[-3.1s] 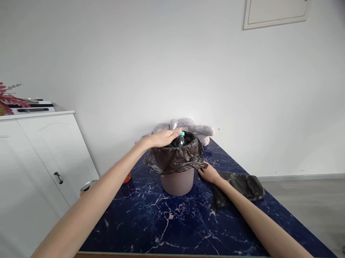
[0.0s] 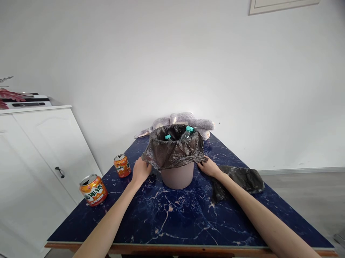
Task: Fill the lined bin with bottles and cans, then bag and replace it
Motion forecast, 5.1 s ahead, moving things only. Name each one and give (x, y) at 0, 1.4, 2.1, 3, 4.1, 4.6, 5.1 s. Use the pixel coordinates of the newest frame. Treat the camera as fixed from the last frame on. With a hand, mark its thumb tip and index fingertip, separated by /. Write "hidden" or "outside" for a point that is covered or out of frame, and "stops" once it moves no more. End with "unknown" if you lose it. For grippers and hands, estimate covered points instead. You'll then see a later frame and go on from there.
orange soda can: (93, 191) (160, 124) hidden hidden hidden hidden hidden
orange soda can: (122, 166) (122, 166) (122, 166) (166, 134) (174, 140) stops

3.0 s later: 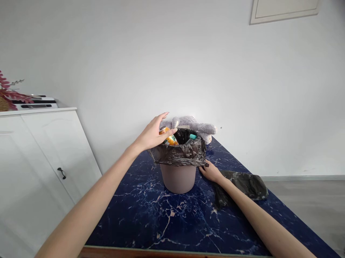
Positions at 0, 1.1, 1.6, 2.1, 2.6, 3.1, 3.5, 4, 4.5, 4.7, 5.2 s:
orange soda can: (170, 137) (177, 143) stops
left hand: (175, 130)/(169, 113) (149, 130)/(149, 126) (136, 138)/(136, 137) (136, 164)/(134, 164) (147, 174)/(149, 175) stops

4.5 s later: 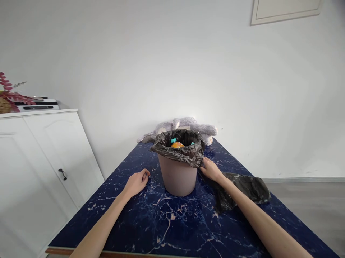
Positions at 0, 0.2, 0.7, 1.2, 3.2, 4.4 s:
left hand: (147, 176)/(149, 177) (148, 175)/(149, 177) (148, 176)/(150, 177) (153, 174)/(154, 175) (148, 167)/(146, 171) (150, 169)/(150, 169)
right hand: (196, 165)/(196, 161) (196, 166)/(196, 161) (197, 171)/(197, 167) (197, 174)/(197, 171) (201, 172)/(195, 165) (193, 133)/(199, 136)

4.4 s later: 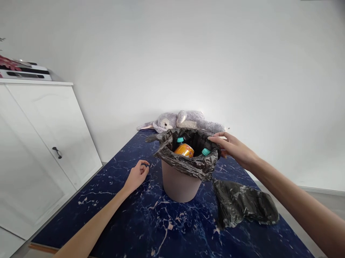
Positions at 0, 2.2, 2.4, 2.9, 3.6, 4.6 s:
mauve trash bin with black liner: (184, 169) (234, 151) stops
spare black trash bag: (244, 204) (244, 204) (235, 201) (208, 203) (182, 197) (183, 185)
left hand: (150, 166)/(149, 166) (151, 167)/(150, 167) (151, 168)/(151, 168) (152, 169)/(153, 169) (154, 173)/(155, 174) (173, 169)/(170, 167)

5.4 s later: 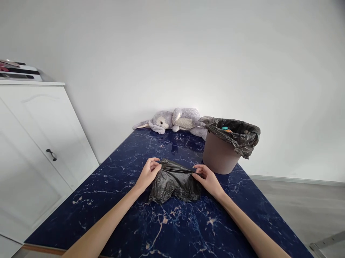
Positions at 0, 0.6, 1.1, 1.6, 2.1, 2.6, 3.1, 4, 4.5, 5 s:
spare black trash bag: (174, 182) (177, 181) (174, 181) (177, 175) (172, 204) (170, 216) (169, 220) (165, 215) (166, 200) (161, 204)
left hand: (162, 164)/(160, 161) (165, 166)/(161, 162) (162, 164)/(159, 159) (159, 160)/(156, 155) (136, 196)/(136, 189) (157, 215)/(155, 198) (150, 205)/(156, 183) (148, 183)/(149, 166) (157, 189)/(156, 170) (145, 184)/(148, 168)
right hand: (192, 173)/(193, 169) (197, 168)/(196, 171) (192, 173)/(192, 173) (198, 167)/(194, 172) (200, 238)/(193, 230) (195, 199)/(193, 181) (198, 234)/(196, 236) (211, 232)/(202, 240) (164, 229)/(157, 227) (158, 219)/(149, 212)

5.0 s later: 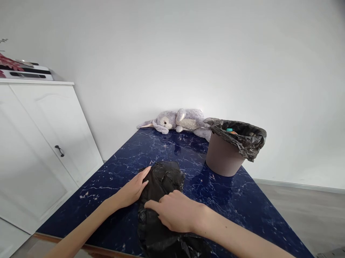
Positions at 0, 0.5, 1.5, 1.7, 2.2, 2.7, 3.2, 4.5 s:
spare black trash bag: (164, 201) (167, 209) (172, 191) (171, 189) (171, 192) (164, 181) (175, 171) (185, 201)
left hand: (149, 181)/(152, 166) (147, 180)/(151, 166) (156, 194)/(161, 174) (150, 193)/(155, 173) (147, 163)/(140, 161) (135, 128)/(131, 132) (185, 192)/(182, 196) (157, 159)/(162, 152)
right hand: (162, 215)/(153, 208) (175, 203)/(177, 202) (195, 226)/(184, 210) (208, 234)/(201, 221) (200, 246)/(188, 231) (202, 210)/(192, 214) (199, 171)/(193, 174) (245, 212)/(244, 209)

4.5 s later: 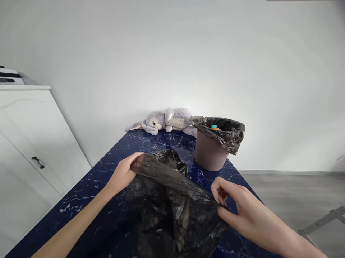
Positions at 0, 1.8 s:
spare black trash bag: (170, 204) (130, 210)
left hand: (142, 164)/(148, 157) (94, 175)/(98, 170)
right hand: (225, 208)/(223, 205) outside/(165, 255)

